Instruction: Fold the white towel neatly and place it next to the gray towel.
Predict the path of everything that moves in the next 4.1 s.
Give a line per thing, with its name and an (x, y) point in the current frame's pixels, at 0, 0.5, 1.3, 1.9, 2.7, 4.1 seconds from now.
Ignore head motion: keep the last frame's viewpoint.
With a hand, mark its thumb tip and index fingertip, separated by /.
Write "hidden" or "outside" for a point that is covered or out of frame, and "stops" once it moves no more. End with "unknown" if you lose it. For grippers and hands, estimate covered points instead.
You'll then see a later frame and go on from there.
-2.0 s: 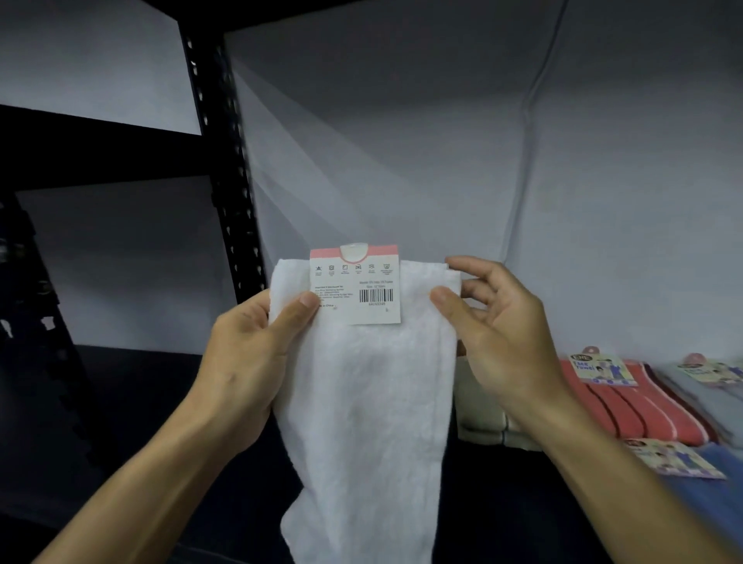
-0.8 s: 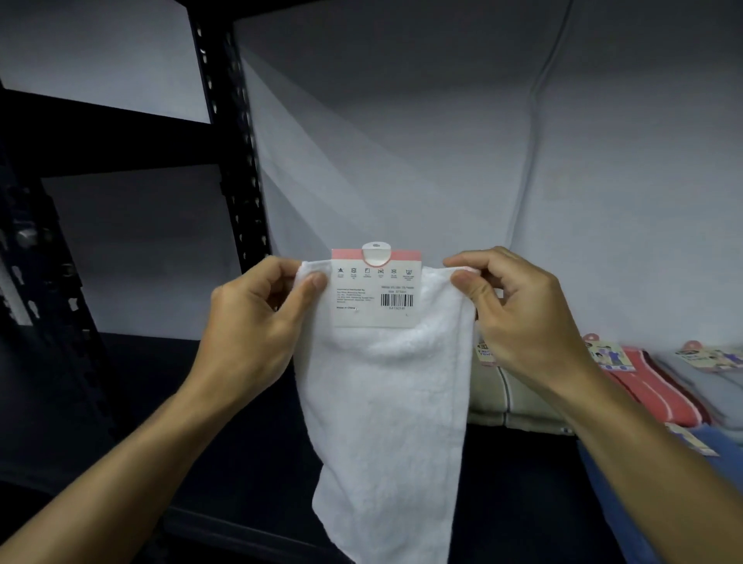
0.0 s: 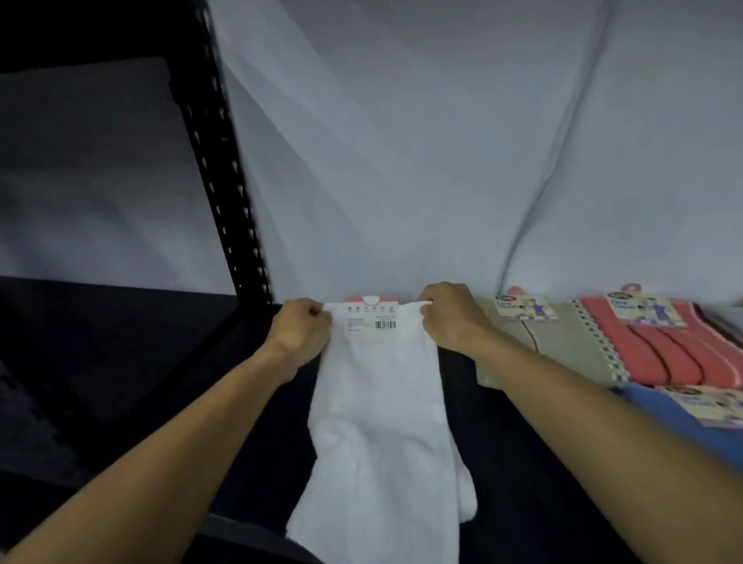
left hand: (323, 310)/(328, 312) (316, 310)/(317, 317) (317, 478)/(291, 522) (304, 441)/(282, 464) (333, 423)/(333, 412) (343, 446)/(336, 403)
right hand: (435, 310)/(423, 312) (418, 319)/(411, 315) (343, 393)/(314, 390) (418, 390)/(412, 392) (460, 473)/(467, 485) (466, 436)/(461, 438)

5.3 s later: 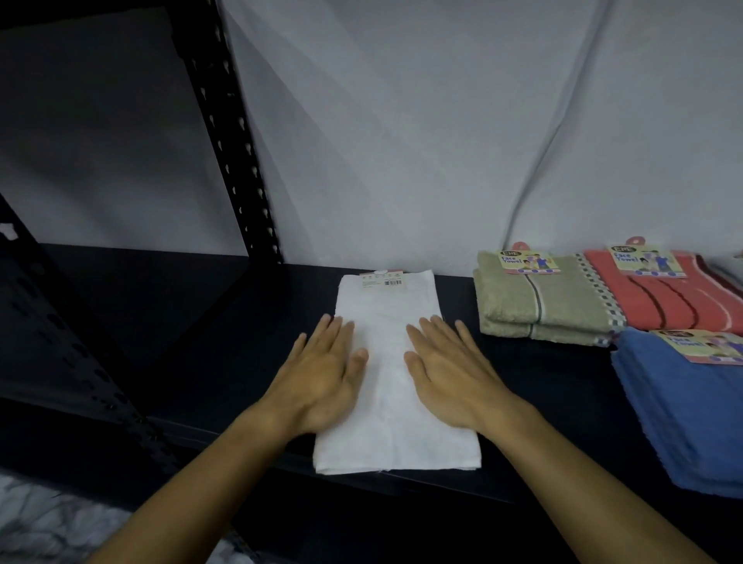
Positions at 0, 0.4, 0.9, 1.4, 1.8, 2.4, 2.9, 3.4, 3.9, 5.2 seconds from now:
white towel: (389, 366) (388, 368) (390, 365) (396, 372) (412, 397) (408, 402) (405, 406) (399, 390) (402, 354) (400, 386)
left hand: (362, 350)/(349, 319) (365, 333)/(349, 304) (367, 386)/(379, 364) (314, 466)/(365, 426) (344, 495)/(388, 469) (354, 328)/(351, 344) (351, 348)/(340, 345) (348, 322)/(349, 322) (348, 390)/(340, 383) (387, 367)/(374, 329)
right hand: (410, 348)/(410, 316) (401, 336)/(409, 306) (409, 356)/(405, 339) (432, 493)/(412, 431) (505, 483)/(466, 455) (439, 323)/(441, 324) (427, 340)/(430, 332) (441, 332)/(443, 329) (479, 379)/(476, 380) (407, 363)/(404, 328)

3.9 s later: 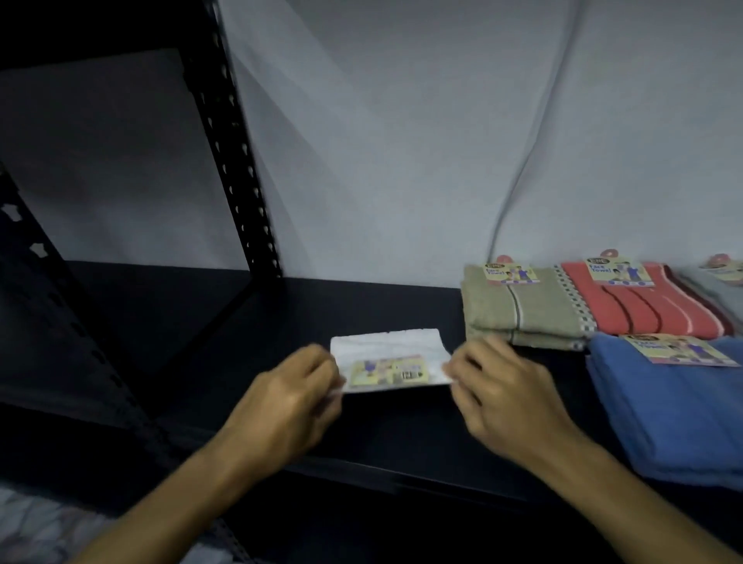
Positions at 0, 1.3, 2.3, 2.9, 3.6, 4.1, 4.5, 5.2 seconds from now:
white towel: (389, 358) (391, 394) (399, 404) (412, 413) (408, 404) (407, 405) (408, 400) outside
left hand: (339, 391)/(333, 385) (378, 372)/(366, 338) (392, 385)/(399, 350) (396, 443)/(363, 403) (400, 398)/(377, 355) (367, 380)/(350, 398) (370, 384)/(351, 381) outside/(726, 294)
right hand: (459, 380)/(457, 382) (396, 369)/(394, 337) (407, 411)/(418, 408) (438, 404)/(393, 374) (429, 418)/(429, 364) (452, 376)/(469, 385) (453, 374)/(465, 370) outside

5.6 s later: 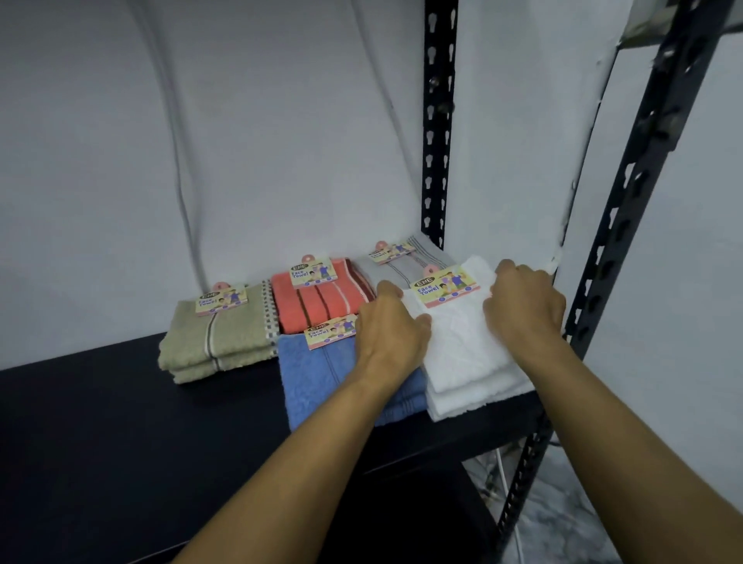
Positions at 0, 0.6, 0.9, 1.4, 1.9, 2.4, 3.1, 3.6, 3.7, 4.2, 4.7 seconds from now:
white towel: (462, 328) (462, 343) (461, 346) (463, 345) (429, 340) stops
olive green towel stack: (218, 330) (218, 330) (218, 330) (218, 330) (218, 330) (221, 327) (178, 379) (106, 434) (99, 436) (107, 431) outside
left hand: (424, 313)/(399, 290) (424, 327)/(401, 299) (451, 339)/(438, 302) (452, 338)/(438, 309) (217, 368)/(210, 312) (201, 360)/(215, 314) (134, 435)/(157, 396) (28, 559)/(64, 452) (43, 529)/(58, 428) (67, 528)/(67, 453) outside
right hand: (508, 294)/(506, 283) (501, 305)/(502, 293) (469, 324)/(462, 295) (465, 334)/(464, 304) (255, 347)/(249, 309) (253, 355)/(231, 314) (197, 421)/(177, 376) (98, 499)/(69, 424) (79, 512)/(77, 419) (119, 408)/(117, 386) outside/(9, 393)

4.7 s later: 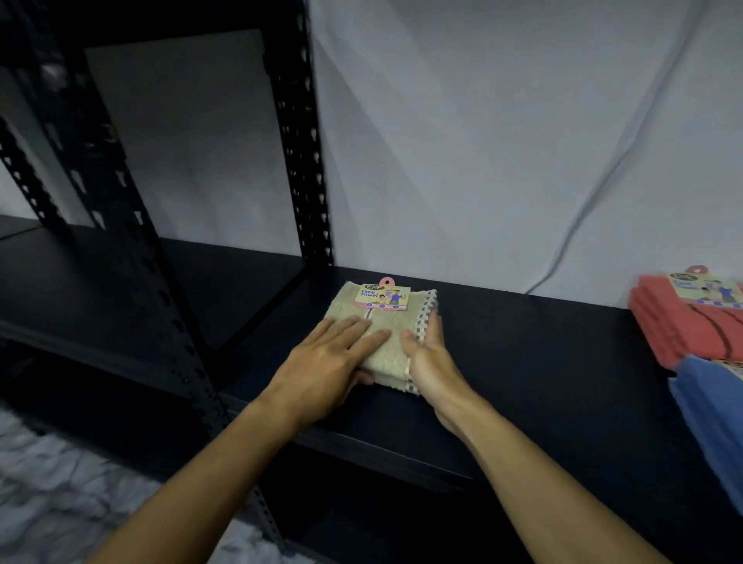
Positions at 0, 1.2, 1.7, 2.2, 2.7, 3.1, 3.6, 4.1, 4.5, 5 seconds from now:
olive green towel stack: (381, 334) (316, 311) (302, 309) stops
blue towel stack: (714, 419) (714, 419) (714, 419) (714, 419) (736, 432) (706, 422) (687, 415) (550, 384) (482, 360) (471, 358)
left hand: (371, 374)/(384, 325) (302, 340)/(313, 297) (372, 344)/(377, 300) (741, 464)/(723, 372) outside (664, 483)/(720, 441) (627, 475)/(670, 436) (491, 455)/(528, 408) (475, 405)/(459, 352) (475, 390)/(465, 338)
right hand: (397, 326)/(424, 297) (324, 305)/(361, 285) (413, 320)/(424, 282) outside outside outside outside (601, 462)/(598, 407) (512, 401)/(513, 350) (520, 347)/(534, 323)

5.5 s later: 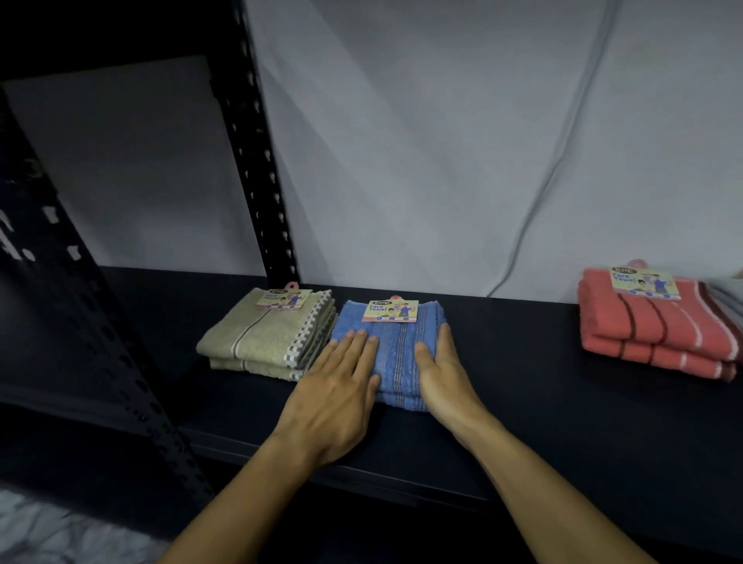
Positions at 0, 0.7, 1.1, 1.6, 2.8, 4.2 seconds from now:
blue towel stack: (389, 351) (373, 344) stops
red striped towel stack: (654, 322) (654, 322) (654, 322) (654, 322) (587, 350) (509, 352)
left hand: (375, 373)/(369, 335) (359, 366)/(356, 333) (370, 359)/(366, 326) (587, 350)/(591, 298) (561, 387)/(597, 340) (546, 394)/(534, 355)
right hand: (418, 338)/(440, 315) (400, 332)/(425, 311) (430, 323)/(443, 308) (652, 370)/(658, 316) (624, 443)/(613, 374) (565, 334)/(547, 322)

